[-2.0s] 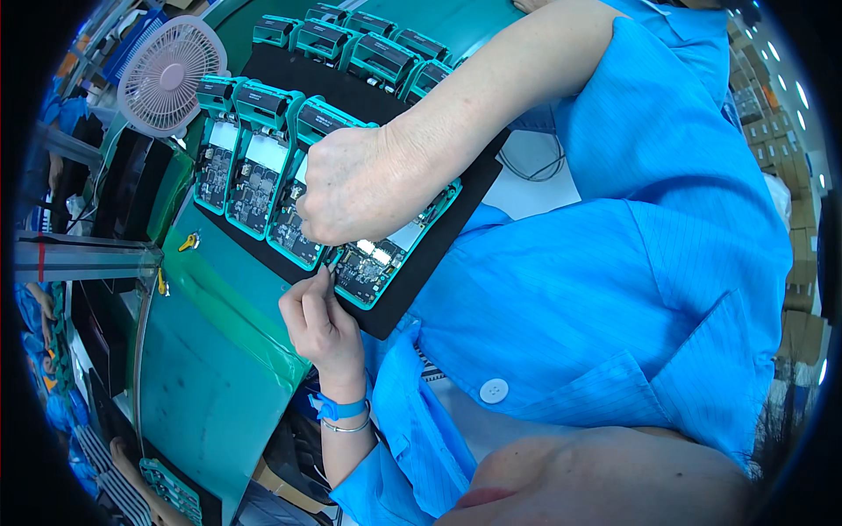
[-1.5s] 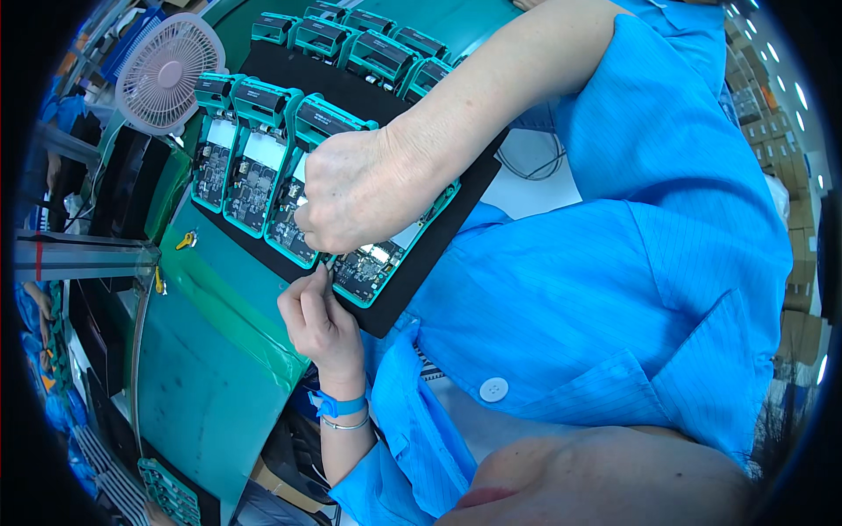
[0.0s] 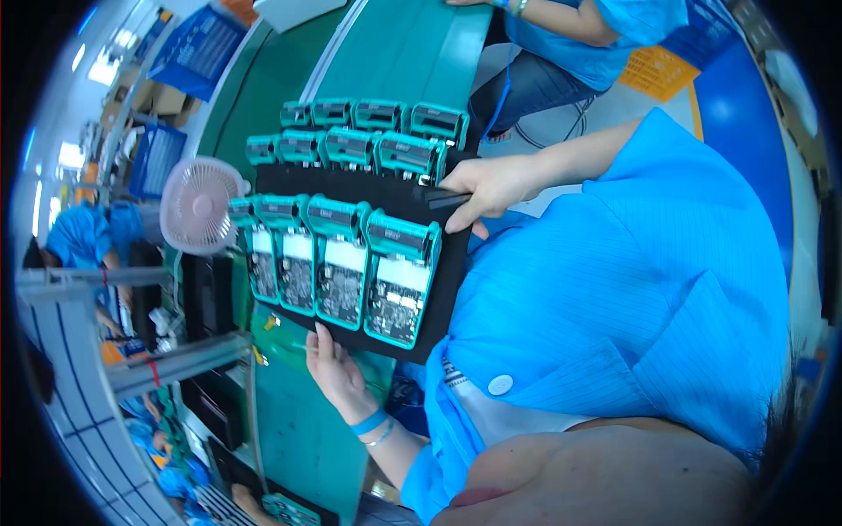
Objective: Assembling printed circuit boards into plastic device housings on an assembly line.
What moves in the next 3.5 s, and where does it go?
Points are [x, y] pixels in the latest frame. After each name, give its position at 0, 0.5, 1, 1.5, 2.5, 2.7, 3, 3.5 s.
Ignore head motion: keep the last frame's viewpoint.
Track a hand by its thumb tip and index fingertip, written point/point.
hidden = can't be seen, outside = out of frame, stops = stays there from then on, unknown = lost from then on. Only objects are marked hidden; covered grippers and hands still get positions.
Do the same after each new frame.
black foam tray with four teal housings: [350, 272] [323, 204] [344, 19] [334, 30] stops
black tweezers: [450, 201] [386, 114] outside [346, 47] [272, 199] stops
small green-tipped pry stick: [320, 345] [272, 207] [254, 89] [223, 144] [274, 214] stops
left hand: [320, 327]/[322, 320] [236, 300]/[239, 306] [274, 73]/[272, 88] [227, 150]/[236, 151] [273, 223]/[270, 221] stops
right hand: [451, 231]/[452, 226] [408, 150]/[405, 145] [395, 14]/[389, 11] [390, 4]/outside [273, 190]/[265, 181] [275, 188]/[266, 180] [275, 189]/[265, 182] [273, 191]/[264, 188]

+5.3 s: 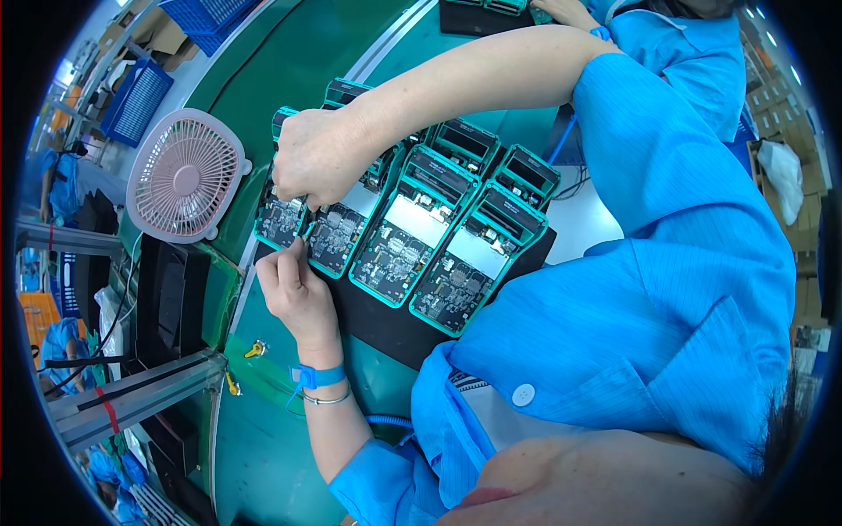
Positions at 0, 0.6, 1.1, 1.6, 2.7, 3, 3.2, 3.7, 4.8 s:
black tweezers: [309, 218] [306, 219] [308, 220] [307, 220] [307, 220] [311, 215] [324, 200] [360, 241] [360, 248]
small green-tipped pry stick: [305, 237] [305, 236] [305, 236] hidden [309, 238] [314, 241] [316, 238] [347, 263] [359, 267]
right hand: [320, 203]/[309, 185] [319, 206]/[308, 191] [320, 205]/[309, 190] [320, 204]/[310, 191] [316, 206]/[306, 196] [325, 201]/[315, 185] [339, 194]/[331, 175] [370, 219]/[362, 203] [380, 228]/[366, 217]

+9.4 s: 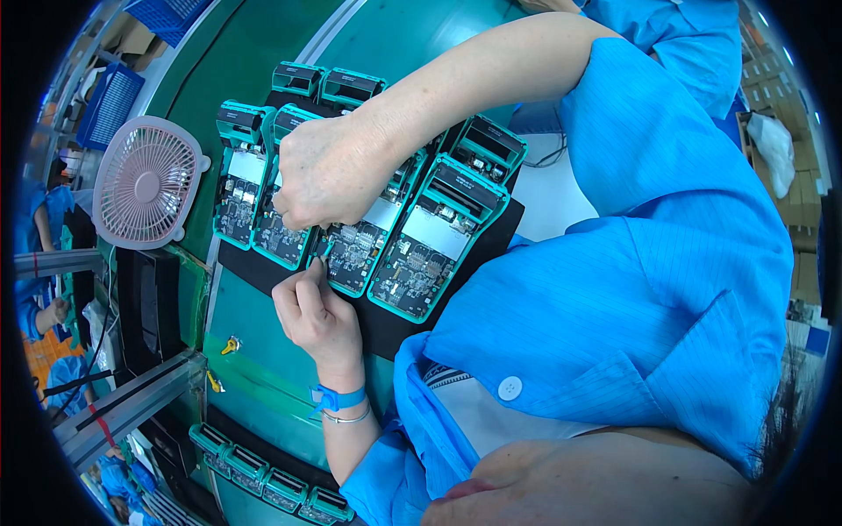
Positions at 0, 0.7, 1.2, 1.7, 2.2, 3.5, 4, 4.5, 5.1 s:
black tweezers: [317, 237] [318, 237] [318, 236] [319, 236] [318, 234] [319, 233] [316, 234] [374, 254] [377, 256]
small green-tipped pry stick: [322, 255] [322, 255] [322, 254] [323, 255] [323, 254] [319, 251] [325, 252] [365, 277] [370, 274]
left hand: [319, 274]/[318, 266] [317, 272]/[317, 269] [318, 270]/[317, 269] [318, 267]/[317, 268] [318, 270]/[317, 268] [314, 268]/[316, 261] [317, 273]/[319, 267] [360, 291]/[361, 286] [365, 295]/[367, 280]
right hand: [331, 219]/[318, 204] [333, 220]/[319, 206] [331, 219]/[319, 204] [330, 219]/[320, 204] [331, 219]/[318, 204] [331, 216]/[316, 202] [331, 222]/[316, 204] [391, 240]/[379, 214] [392, 242]/[381, 216]

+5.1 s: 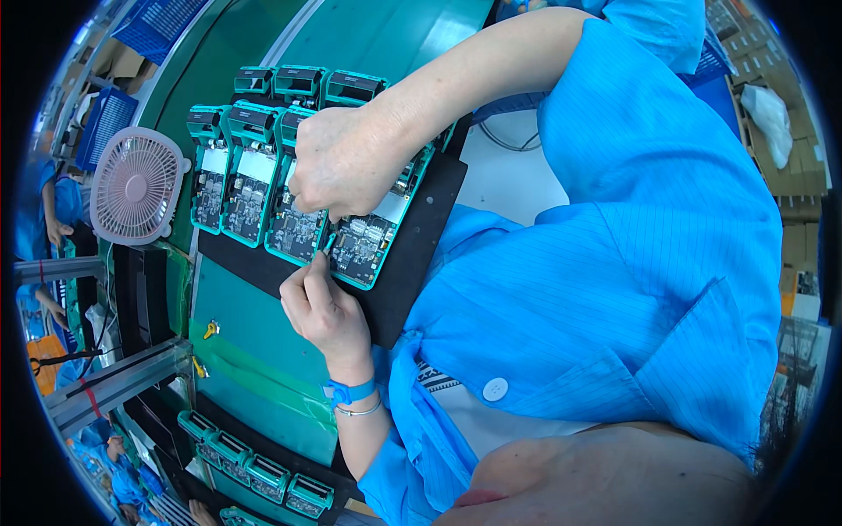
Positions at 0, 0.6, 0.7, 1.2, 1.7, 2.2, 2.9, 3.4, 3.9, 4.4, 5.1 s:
black tweezers: [329, 229] [328, 228] [329, 230] [327, 232] [327, 232] [327, 229] [328, 231] [328, 231] [328, 231] [329, 170] [339, 73]
small green-tipped pry stick: [326, 249] [328, 247] [329, 248] [329, 248] [328, 249] [328, 249] [330, 250] [329, 250] [332, 247] [285, 257] [240, 288]
left hand: [324, 270]/[322, 254] [323, 268]/[322, 257] [324, 269]/[323, 257] [327, 271]/[325, 254] [326, 269]/[324, 256] [326, 266]/[323, 256] [326, 270]/[325, 256] [323, 266]/[324, 261] [326, 268]/[330, 258] [284, 269]/[281, 263] [252, 280]/[231, 276]
right hand: [341, 215]/[330, 192] [341, 216]/[327, 197] [339, 219]/[325, 200] [340, 220]/[325, 204] [341, 218]/[326, 203] [342, 217]/[328, 201] [342, 219]/[328, 202] [340, 214]/[330, 202] [347, 208]/[330, 202] [327, 206]/[315, 188] [350, 85]/[365, 73]

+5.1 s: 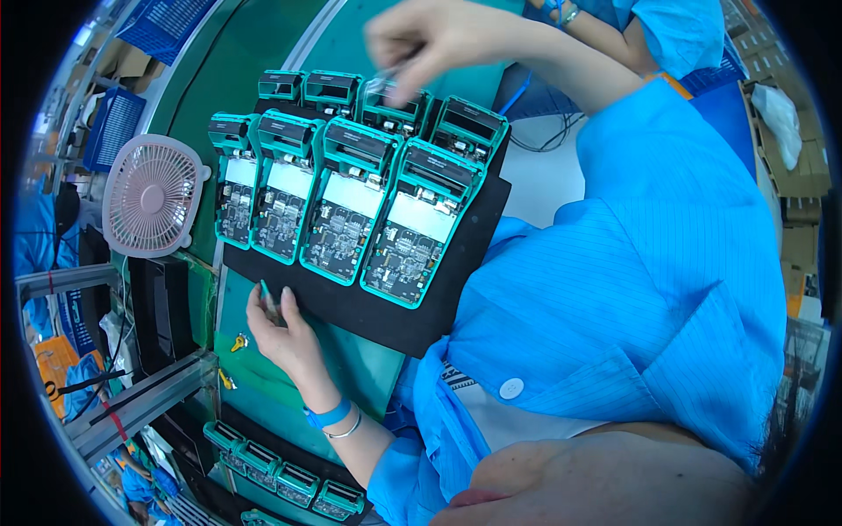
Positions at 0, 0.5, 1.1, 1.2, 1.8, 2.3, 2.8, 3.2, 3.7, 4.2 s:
black tweezers: [385, 84] [519, 184] [256, 209] [258, 209] [264, 222] [265, 227] [263, 218] [258, 217] stops
small green-tipped pry stick: [268, 300] [255, 306] [259, 231] [261, 229] [265, 233] stops
left hand: [282, 292]/[258, 287] [267, 285]/[250, 279] [261, 246]/[252, 229] [262, 246]/[252, 230] [265, 248]/[259, 238] stops
right hand: [399, 99]/[413, 85] [520, 211]/[520, 203] [278, 182]/[269, 175] [278, 182]/[270, 177] [286, 190]/[276, 183] [289, 191]/[279, 187] [287, 183]/[275, 176] [278, 184]/[266, 178] stops

